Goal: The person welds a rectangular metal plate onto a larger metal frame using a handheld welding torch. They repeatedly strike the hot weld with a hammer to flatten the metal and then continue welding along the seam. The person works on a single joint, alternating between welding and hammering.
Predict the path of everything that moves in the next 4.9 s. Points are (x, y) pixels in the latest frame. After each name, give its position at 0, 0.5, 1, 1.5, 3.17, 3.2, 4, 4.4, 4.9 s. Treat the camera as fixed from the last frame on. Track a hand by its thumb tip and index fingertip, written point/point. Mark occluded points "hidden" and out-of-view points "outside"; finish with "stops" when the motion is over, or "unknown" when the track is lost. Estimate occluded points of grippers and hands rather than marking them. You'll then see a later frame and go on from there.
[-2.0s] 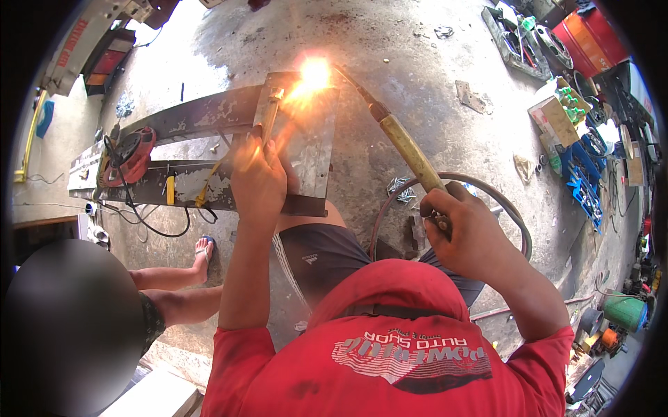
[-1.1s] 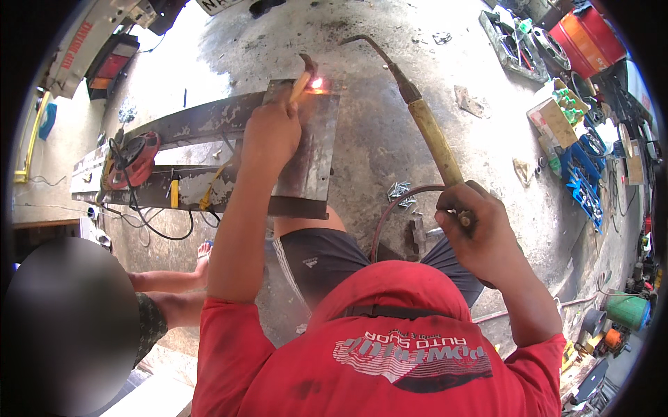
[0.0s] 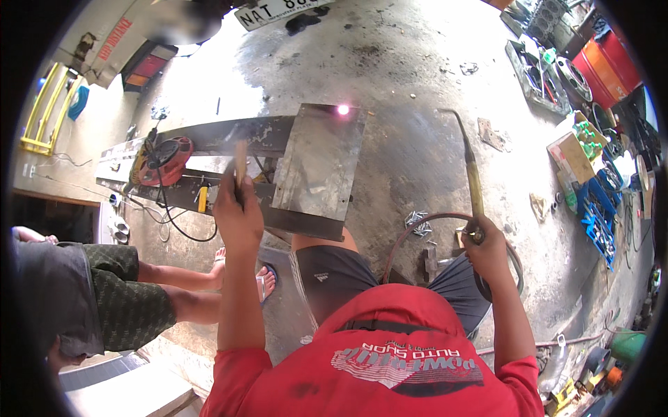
brass welding torch with hose: (474, 179) (459, 193) (451, 201) (439, 214) (444, 220) stops
wooden-handled hammer: (241, 167) (345, 167) (396, 205) (455, 203) (321, 112) (325, 124) (341, 126) (356, 101) (434, 131)
rectangular metal plate: (319, 162) (319, 162) (319, 162) (321, 165) (314, 195) (315, 195) (313, 191) (311, 191) (382, 216)
left hand: (245, 177)/(234, 160) (339, 194)/(329, 168) (381, 229)/(370, 203) (310, 187)/(263, 166) (290, 182)/(274, 202) (290, 182)/(274, 201) (289, 183)/(267, 200) (289, 179)/(272, 195) (360, 218)/(364, 212)
right hand: (464, 238)/(468, 228) (446, 214)/(448, 207) (411, 232)/(403, 215) (449, 208)/(439, 209) (352, 136)/(327, 114) (352, 138)/(325, 115) (369, 141)/(344, 116) (378, 121)/(361, 94) (445, 153)/(437, 126)

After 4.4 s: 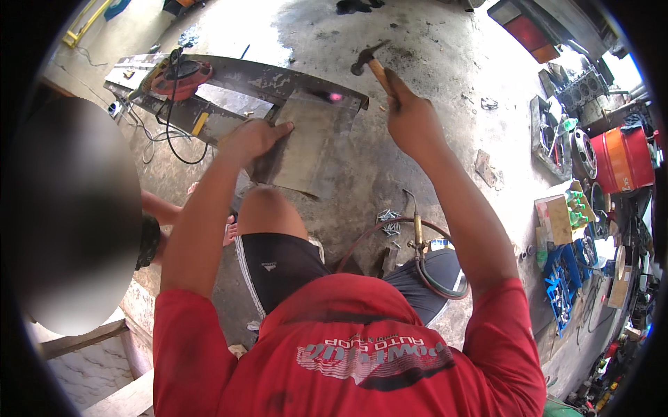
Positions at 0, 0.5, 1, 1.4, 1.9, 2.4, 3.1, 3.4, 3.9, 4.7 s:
wooden-handled hammer: (382, 79) (440, 132) (452, 144) (455, 148) (428, 146) (302, 159) (309, 160) (311, 154) (313, 152) (322, 146)
rectangular metal plate: (308, 144) (369, 181) (350, 171) (312, 134) (265, 202) (261, 225) (261, 222) (261, 220) (263, 215) (266, 214)
left hand: (292, 127)/(269, 138) (345, 181)/(349, 181) (325, 193)/(331, 190) (274, 207)/(278, 168) (269, 252)/(273, 215) (296, 258)/(291, 225) (295, 255)/(292, 219) stops
right hand: (394, 103)/(389, 76) (443, 154)/(445, 130) (454, 165)/(456, 141) (456, 169)/(460, 145) (431, 170)/(433, 143) (338, 182)/(305, 145) (340, 165)/(311, 137) (339, 166)/(315, 138) (340, 164)/(318, 137) (351, 157)/(334, 132)

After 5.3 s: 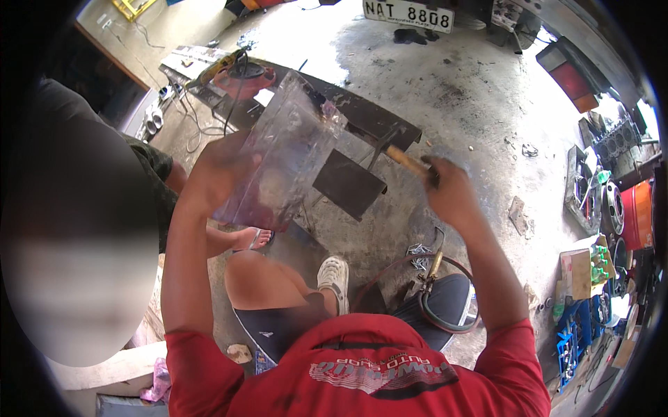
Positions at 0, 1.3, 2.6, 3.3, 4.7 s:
brass welding torch with hose: (437, 261) (437, 261) (441, 263) (519, 184) (435, 169)
wooden-handled hammer: (405, 161) (366, 222) (326, 173) (366, 187) (429, 206)
rectangular metal plate: (284, 154) (352, 140) stops
left hand: (256, 159)/(258, 139) (340, 133)/(327, 108) (322, 186)/(319, 171) (358, 199)/(362, 175) (414, 213)/(427, 175)
right hand: (431, 179)/(427, 160) (385, 250)/(383, 225) (432, 285)/(441, 285) (481, 250)/(493, 235) (442, 244)/(457, 224)

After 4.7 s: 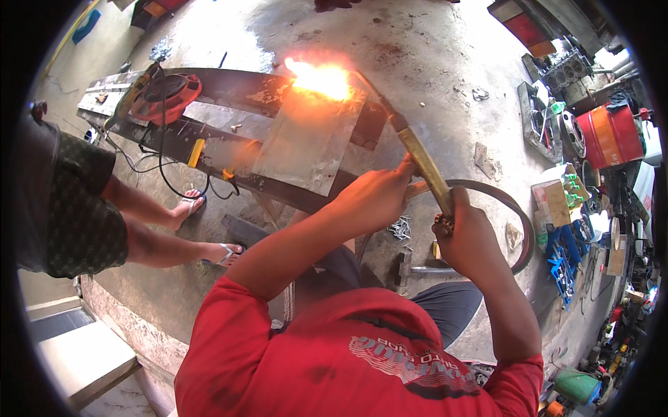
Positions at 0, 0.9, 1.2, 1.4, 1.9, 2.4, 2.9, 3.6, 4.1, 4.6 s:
brass welding torch with hose: (414, 149) (451, 135) (443, 141) (436, 142) (407, 133) (403, 133) stops
wooden-handled hammer: (415, 190) (468, 122) (460, 124) (452, 119) (418, 107) (409, 103) stops
left hand: (402, 201)/(405, 156) (469, 137)/(450, 113) (461, 147)/(437, 120) (456, 147)/(427, 113) (435, 134)/(398, 110) (430, 128)/(391, 107) stops
right hand: (441, 227)/(451, 203) (433, 220)/(442, 215) (433, 233)/(441, 229) (427, 235)/(438, 226) (418, 227)/(428, 207) (435, 221)/(422, 199) (438, 207)/(428, 199) (439, 212)/(423, 198) stops

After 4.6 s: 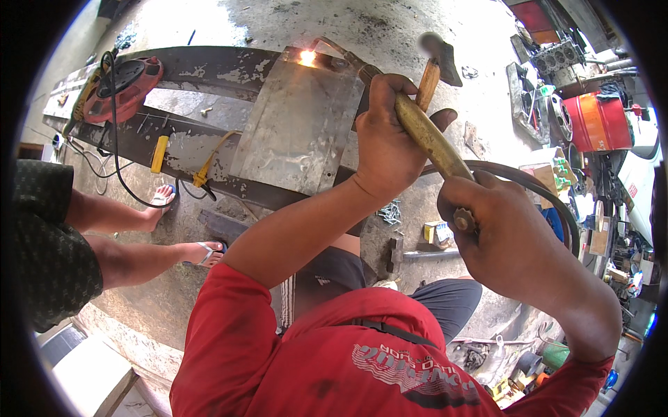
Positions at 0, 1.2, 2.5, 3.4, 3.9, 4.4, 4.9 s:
brass welding torch with hose: (410, 114) (410, 116) (413, 119) (465, 158) (545, 149) (533, 164) (521, 177)
wooden-handled hammer: (426, 87) (427, 87) (434, 91) (495, 158) (443, 109) (186, 91) (187, 122)
left hand: (450, 119)/(407, 91) (450, 117)/(407, 91) (451, 119)/(414, 91) (467, 184)/(472, 115) (407, 136)/(392, 82) (193, 105)/(175, 98) (267, 128)/(229, 119)
right hand: (468, 226)/(450, 209) (447, 226)/(443, 207) (440, 237)/(438, 210) (437, 266)/(441, 248) (531, 281)/(514, 257) (518, 246)/(508, 240) (504, 256)/(495, 250)

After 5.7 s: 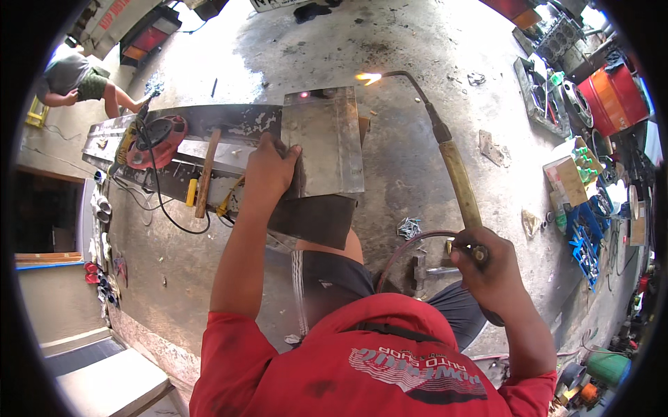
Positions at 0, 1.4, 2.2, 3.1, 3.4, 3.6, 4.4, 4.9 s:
brass welding torch with hose: (453, 162) (420, 150) stops
left hand: (297, 148)/(276, 148) (421, 148)/(424, 152) stops

